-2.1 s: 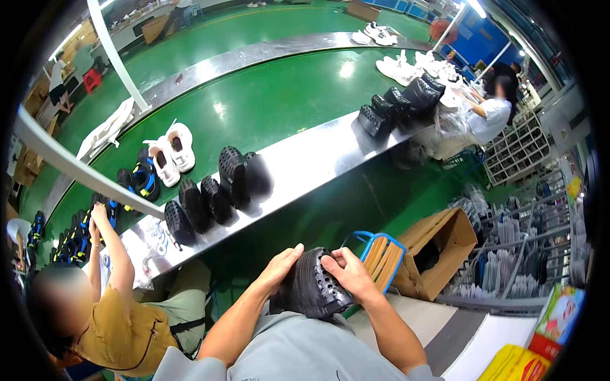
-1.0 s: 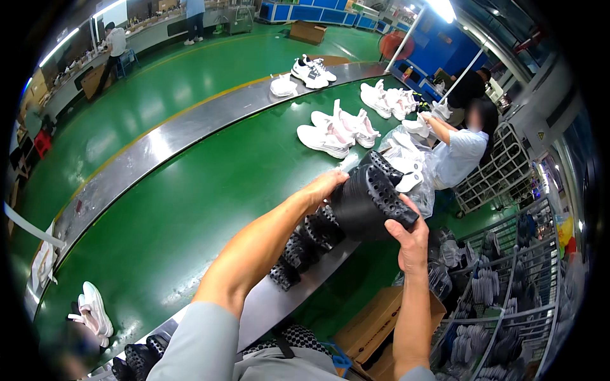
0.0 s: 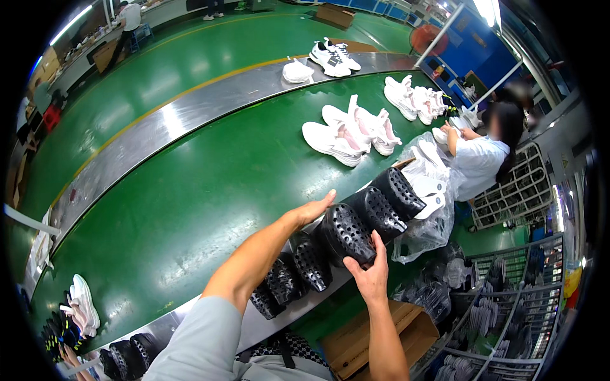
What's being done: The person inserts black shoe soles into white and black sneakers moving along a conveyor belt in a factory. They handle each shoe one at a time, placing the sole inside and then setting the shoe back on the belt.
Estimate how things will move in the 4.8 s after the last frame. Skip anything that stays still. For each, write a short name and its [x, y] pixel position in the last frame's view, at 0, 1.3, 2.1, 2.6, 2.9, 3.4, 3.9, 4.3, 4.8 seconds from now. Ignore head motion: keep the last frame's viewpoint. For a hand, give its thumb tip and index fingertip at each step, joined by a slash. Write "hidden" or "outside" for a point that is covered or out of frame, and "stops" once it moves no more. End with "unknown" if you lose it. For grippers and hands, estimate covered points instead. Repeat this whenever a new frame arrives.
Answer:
left hand: [335, 191]/[332, 204] [296, 217]/[292, 210] [335, 232]/[325, 209] [308, 234]/[295, 209] [254, 317]/[250, 304] outside outside unknown
right hand: [344, 259]/[375, 232] [343, 276]/[378, 241] [352, 261]/[376, 233] [352, 276]/[387, 246] [214, 347]/[203, 338] outside unknown

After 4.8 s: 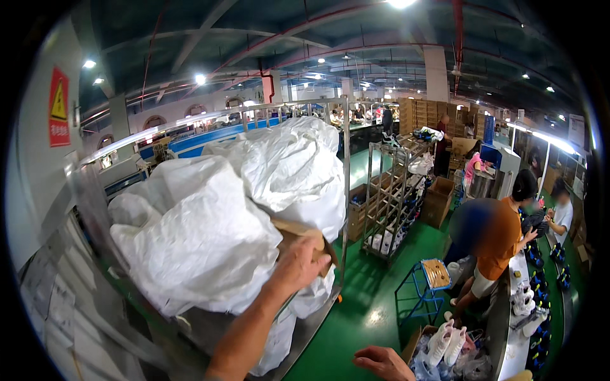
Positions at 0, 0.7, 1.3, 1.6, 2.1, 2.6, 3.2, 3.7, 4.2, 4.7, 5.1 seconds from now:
large white woven sack: [291, 176] [297, 174] [285, 157] [289, 137] [281, 147] [286, 137] [282, 155] [286, 152] [286, 154] [272, 157] [276, 162]
left hand: [327, 258]/[318, 239] [296, 145]/[281, 150] [269, 118]/[247, 104] [267, 108]/[245, 89] [285, 125]/[269, 105] [281, 123]/[268, 107] [310, 160]/[304, 160] [296, 150]/[296, 142] [269, 133]/[269, 124] [265, 112]/[259, 106] [304, 152]/[286, 153]
right hand: [359, 360]/[357, 356] [377, 228]/[374, 228] [289, 152]/[283, 142] [333, 171]/[328, 169] [301, 161]/[292, 154] [326, 162]/[320, 158] [304, 150]/[297, 149] [325, 153]/[320, 147] [323, 152]/[318, 148] [287, 147]/[283, 147] [280, 158]/[264, 152]

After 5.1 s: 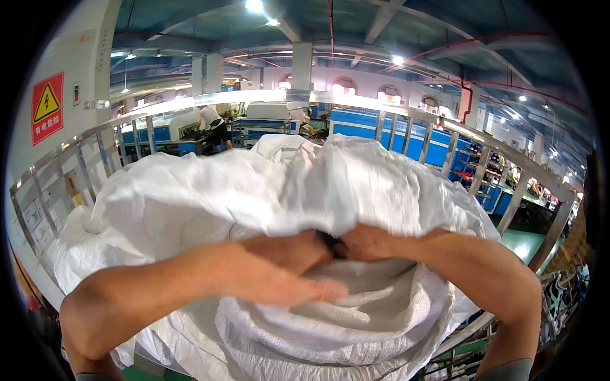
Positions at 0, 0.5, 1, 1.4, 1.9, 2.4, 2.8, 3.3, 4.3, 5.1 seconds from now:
large white woven sack: [319, 248] [322, 250] [315, 253] [301, 252] [321, 261] [310, 264] [311, 268] [314, 274] [327, 279] [296, 284]
long stack of black perforated shoe inserts: hidden hidden hidden hidden hidden [288, 254] [292, 250] [332, 252] [359, 266] [358, 210]
left hand: [336, 297]/[329, 254] [312, 331]/[313, 303] [272, 323]/[288, 304] [300, 322]/[304, 302] [293, 324]/[301, 313] [294, 300]/[284, 305] [297, 301]/[292, 298] [318, 351]/[311, 333] [325, 258]/[326, 217] [301, 178]/[299, 141]
right hand: [351, 241]/[335, 207] [361, 264]/[340, 248] [357, 288]/[338, 287] [320, 287]/[318, 277] [374, 302]/[388, 285] [305, 278]/[359, 269] [327, 278]/[341, 272] [322, 226]/[330, 211] [372, 275]/[391, 234] [420, 194]/[407, 190]

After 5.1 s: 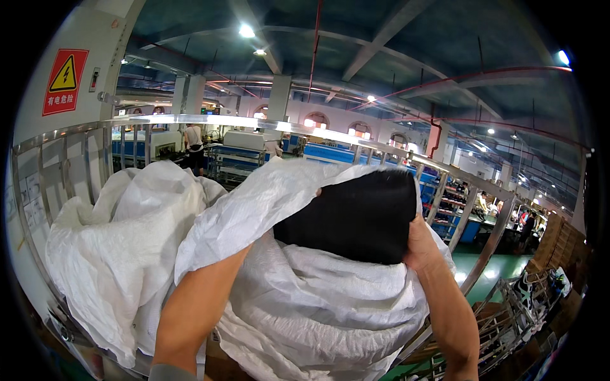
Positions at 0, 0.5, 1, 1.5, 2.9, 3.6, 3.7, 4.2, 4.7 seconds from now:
large white woven sack: [305, 276] [312, 350] [312, 350] hidden hidden hidden hidden hidden hidden
long stack of black perforated shoe inserts: [351, 217] [383, 253] outside hidden hidden hidden hidden hidden hidden
left hand: [315, 190]/[309, 162] [332, 218]/[322, 165] unknown
right hand: [395, 206]/[383, 205] [435, 266]/[420, 258] outside unknown

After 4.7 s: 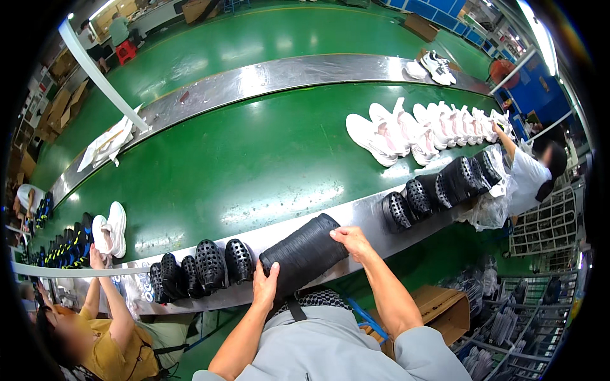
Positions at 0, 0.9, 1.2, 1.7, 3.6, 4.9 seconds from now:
long stack of black perforated shoe inserts: [303, 255] [301, 256] [301, 257] [311, 247] [154, 286] [148, 284]
left hand: [276, 265]/[259, 258] [276, 268]/[261, 264] [290, 274]/[272, 259] [313, 276]/[301, 249] [179, 298]/[144, 301] [192, 299]/[187, 293]
right hand: [330, 232]/[328, 235] [334, 242]/[346, 227] [323, 240]/[331, 236] [334, 240]/[330, 244] [135, 243]/[141, 237] [285, 221]/[294, 211]

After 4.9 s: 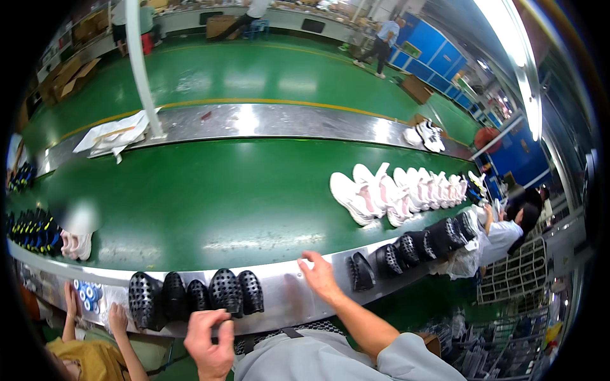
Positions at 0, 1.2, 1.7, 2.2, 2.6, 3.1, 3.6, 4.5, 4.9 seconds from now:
small stack of black perforated shoe inserts: [360, 271] [360, 271] [360, 271] [360, 271] [358, 274] [339, 274] [346, 269] [344, 264] [344, 264]
white sneaker with pink lining: [350, 198] [312, 213] [300, 222] [302, 220] [301, 216] [301, 216] [301, 216] [298, 215] [290, 220]
white sneaker with pink lining: [370, 190] [336, 209] [329, 217] [323, 216] stops
left hand: [224, 324]/[222, 316] [336, 236]/[333, 226] [325, 201]/[321, 201] [329, 198]/[322, 199] [343, 237]/[340, 229] [329, 265]/[328, 263] [336, 264]/[323, 255] [308, 209]/[310, 199] [297, 224]/[279, 206]
right hand: [299, 260]/[305, 252] [332, 224]/[337, 220] [335, 200]/[334, 203] [350, 198]/[346, 204] [354, 289]/[361, 278] [351, 281]/[349, 275] [358, 285]/[363, 275] [310, 229]/[319, 228] [310, 225]/[314, 212]

